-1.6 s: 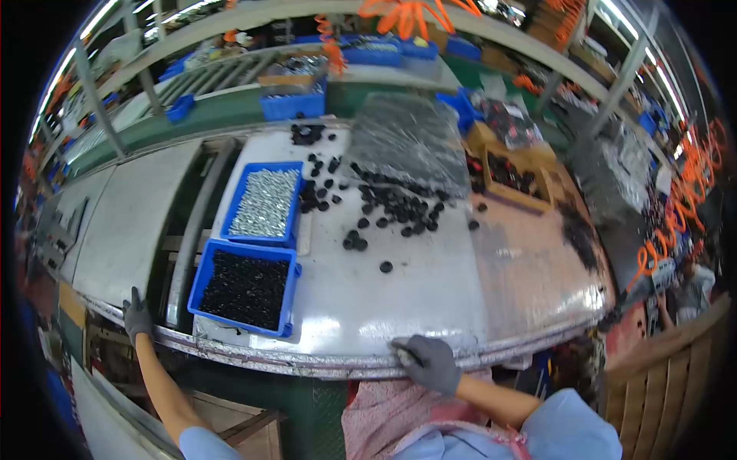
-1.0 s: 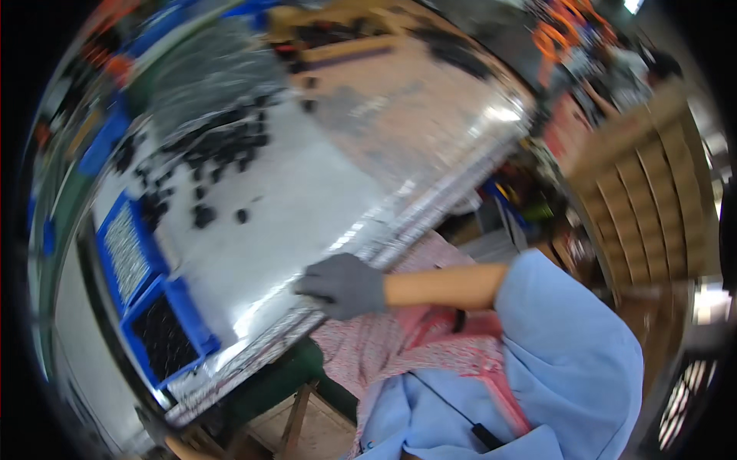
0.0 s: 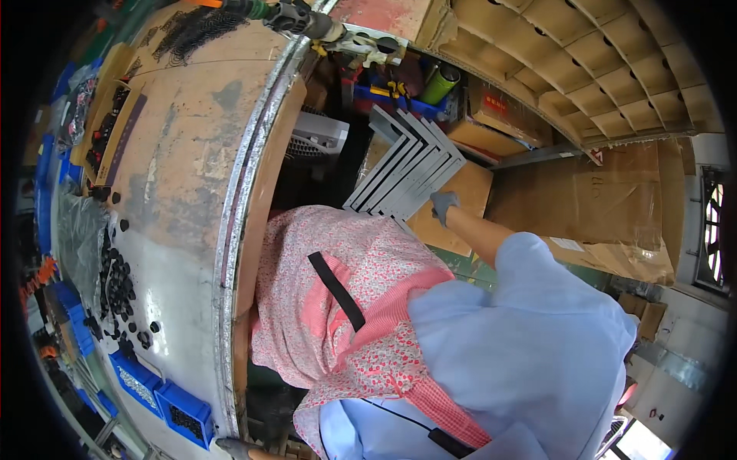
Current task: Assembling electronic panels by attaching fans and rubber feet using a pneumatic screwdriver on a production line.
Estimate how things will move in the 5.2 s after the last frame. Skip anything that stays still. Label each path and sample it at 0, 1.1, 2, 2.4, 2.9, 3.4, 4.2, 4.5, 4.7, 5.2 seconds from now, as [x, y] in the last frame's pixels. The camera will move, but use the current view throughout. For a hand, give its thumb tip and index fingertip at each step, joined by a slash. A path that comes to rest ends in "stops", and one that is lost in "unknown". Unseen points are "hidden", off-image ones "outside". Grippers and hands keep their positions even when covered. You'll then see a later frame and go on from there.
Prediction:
gray vented L-shaped metal panel: [428, 187] [406, 203] [417, 202] [419, 204] [484, 196] [214, 195] [168, 299] [188, 273] [207, 255] [144, 284]
gray vented L-shaped metal panel: [424, 183] [402, 199] [415, 196] [415, 200] [485, 190] [223, 191] [166, 308] [193, 294] [206, 265] [293, 195]
left hand: [211, 416]/[203, 420] [227, 441]/[211, 442] [210, 427]/[208, 433] [215, 432]/[216, 434] [216, 433]/[216, 437] [212, 381]/[196, 379] [162, 418]/[146, 384] [153, 404]/[137, 361] [151, 388]/[137, 343] [177, 343]/[147, 344]
right hand: [428, 192]/[429, 197] [408, 205]/[407, 207] [396, 211]/[399, 216] [417, 197]/[421, 201] [489, 201]/[492, 200] [295, 200]/[275, 161] [128, 149]/[150, 173] [203, 67]/[215, 105] [249, 32]/[256, 60] [348, 107]/[346, 124]

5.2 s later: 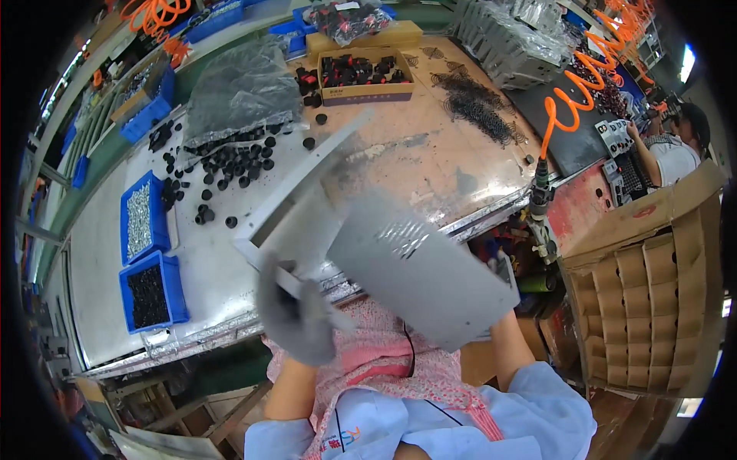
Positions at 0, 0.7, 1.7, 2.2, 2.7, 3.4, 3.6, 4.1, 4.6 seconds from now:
gray vented L-shaped metal panel: [297, 201] [380, 219] [387, 214] stops
gray vented L-shaped metal panel: [420, 270] [454, 193] [449, 179] [449, 172] stops
clear plastic bag of rubber feet: [242, 94] [242, 94] [242, 94] [242, 94] [241, 95] [232, 96] [232, 100] [217, 136] [221, 129]
left hand: [315, 283]/[283, 248] [458, 297]/[457, 273] [261, 235]/[242, 206] [209, 163]/[189, 148] [207, 131]/[195, 126] [204, 142]/[190, 134] [209, 137]/[198, 131] [155, 128]/[170, 130] [173, 102]/[180, 110]
right hand: [500, 258]/[493, 267] [477, 250]/[463, 245] [457, 202]/[461, 181] [286, 174]/[281, 155] [286, 67]/[295, 53] [243, 61]/[242, 55] [222, 94]/[213, 82] [260, 163]/[239, 155] [257, 167]/[247, 155]

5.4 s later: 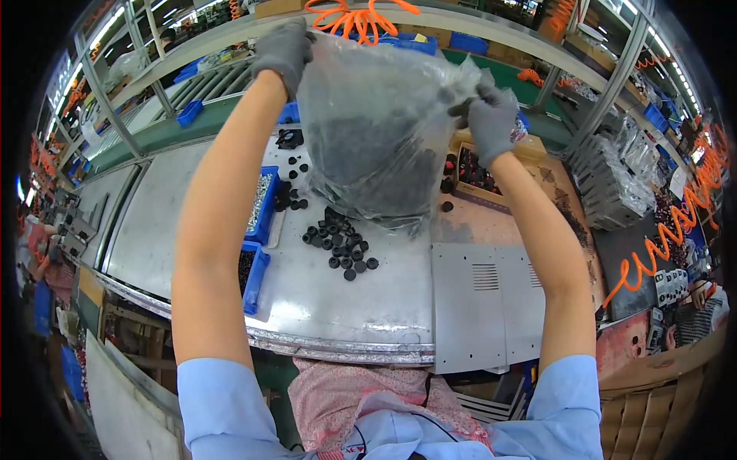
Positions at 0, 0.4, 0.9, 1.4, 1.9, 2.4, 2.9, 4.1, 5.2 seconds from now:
left hand: [322, 30]/[314, 39] [296, 17]/[293, 20] [364, 228]/[358, 187] [371, 162]/[367, 139] [345, 269]/[329, 229] [382, 250]/[359, 224] [375, 221]/[391, 219] [376, 226]/[384, 219] [451, 263]/[448, 256]
right hand: [480, 99]/[469, 90] [459, 74]/[461, 59] [385, 243]/[378, 212] [381, 182]/[387, 153] [411, 281]/[420, 242] [388, 252]/[394, 215] [412, 223]/[402, 215] [412, 219]/[408, 217] [496, 265]/[500, 252]

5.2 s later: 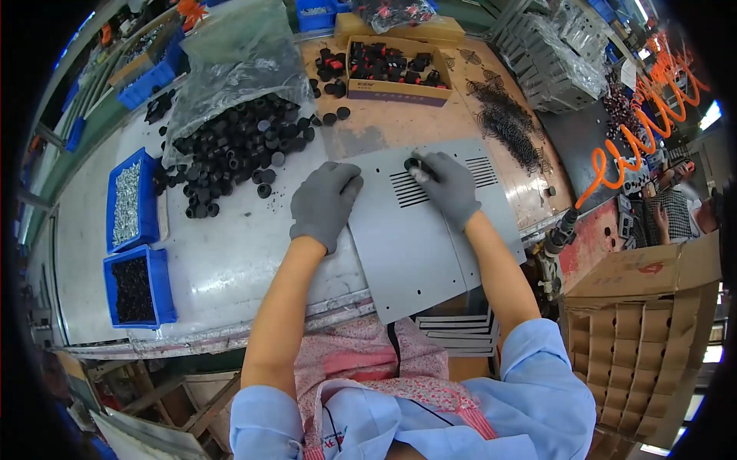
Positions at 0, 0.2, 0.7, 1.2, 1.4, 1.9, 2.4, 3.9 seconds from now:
black round rubber foot: hidden hidden hidden [492, 150] [477, 150] stops
left hand: [357, 183]/[352, 174] [345, 171]/[345, 163] [308, 176]/[320, 167] [319, 178]/[328, 171] [344, 187]/[345, 181] [441, 244]/[435, 234] [408, 252]/[405, 232] [269, 224]/[272, 195]
right hand: [419, 169]/[421, 151] [438, 157]/[436, 146] [437, 153]/[446, 149] [486, 148]/[492, 139] [470, 152]/[476, 146] [470, 193]/[463, 188] [446, 207]/[444, 190] [474, 198]/[477, 180]

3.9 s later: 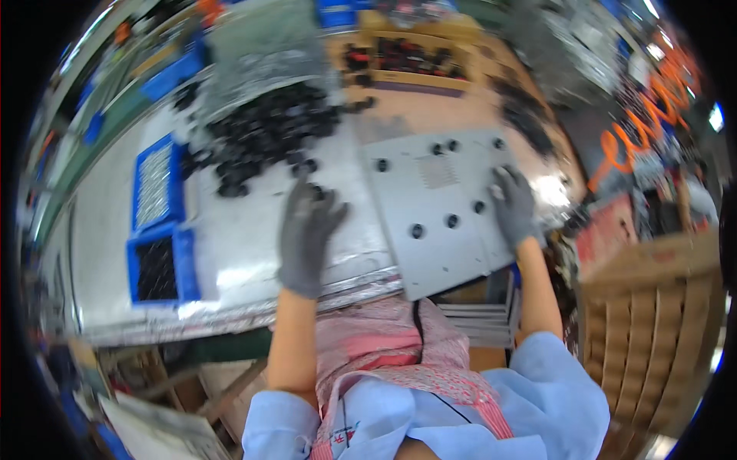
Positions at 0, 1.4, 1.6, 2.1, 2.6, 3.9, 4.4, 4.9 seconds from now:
pneumatic screwdriver: [572, 228] [572, 228] [584, 232] [576, 217] [582, 236] [576, 300] [511, 365] [469, 415]
black round rubber foot: [500, 190] [513, 211] stops
handful of silver screws: hidden hidden hidden [139, 195] [159, 174] hidden [304, 244] [379, 282]
left hand: [308, 198]/[310, 174] [158, 180]/[154, 174] [137, 175]/[142, 171] [131, 180]/[147, 171] [145, 166]/[154, 161] [132, 183]/[139, 181] [293, 219]/[306, 204] [379, 248]/[406, 248]
right hand: [499, 188]/[502, 172] [533, 212]/[538, 197] [576, 237]/[587, 231] [588, 215]/[579, 214] [584, 220]/[591, 205] [612, 273]/[613, 216] [559, 314]/[580, 240] [520, 346]/[552, 279]

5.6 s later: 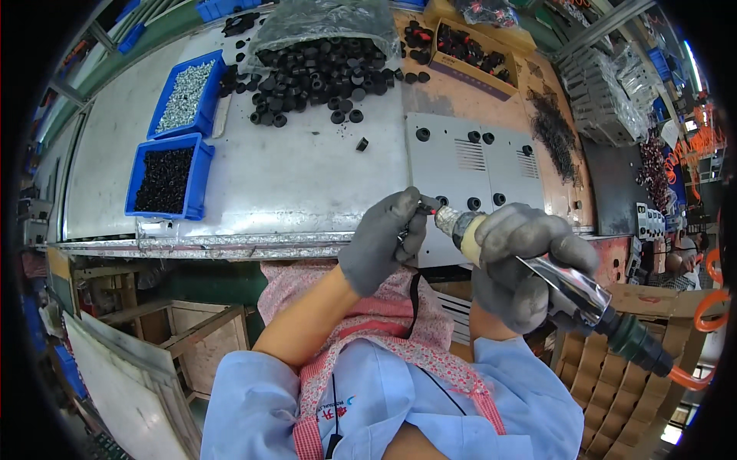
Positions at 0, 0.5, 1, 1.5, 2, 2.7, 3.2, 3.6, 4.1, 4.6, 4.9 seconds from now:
pneumatic screwdriver: [547, 276] [567, 234] [517, 114] [491, 92] [536, 125] [597, 249] [593, 252] [597, 232] [595, 171] [547, 114] [544, 108]
handful of silver screws: [403, 235] hidden hidden hidden hidden [427, 206] [444, 208] [456, 192] hidden hidden hidden
left hand: [413, 192]/[428, 209] [419, 157]/[407, 137] [425, 138]/[416, 123] [424, 137]/[419, 123] [421, 123]/[415, 113] [435, 169]/[447, 185] [455, 165]/[458, 200] [481, 163]/[481, 175] [479, 132]/[470, 121] [477, 142]/[469, 137] [479, 141]/[471, 138]
right hand: [532, 306]/[582, 238] [570, 256]/[612, 205] [477, 93]/[494, 77] [455, 84]/[466, 66] [504, 106]/[519, 84] [574, 261]/[605, 207] [572, 265]/[605, 215] [591, 240]/[616, 201] [579, 147]/[589, 127] [521, 97]/[531, 90] [518, 95]/[528, 88]

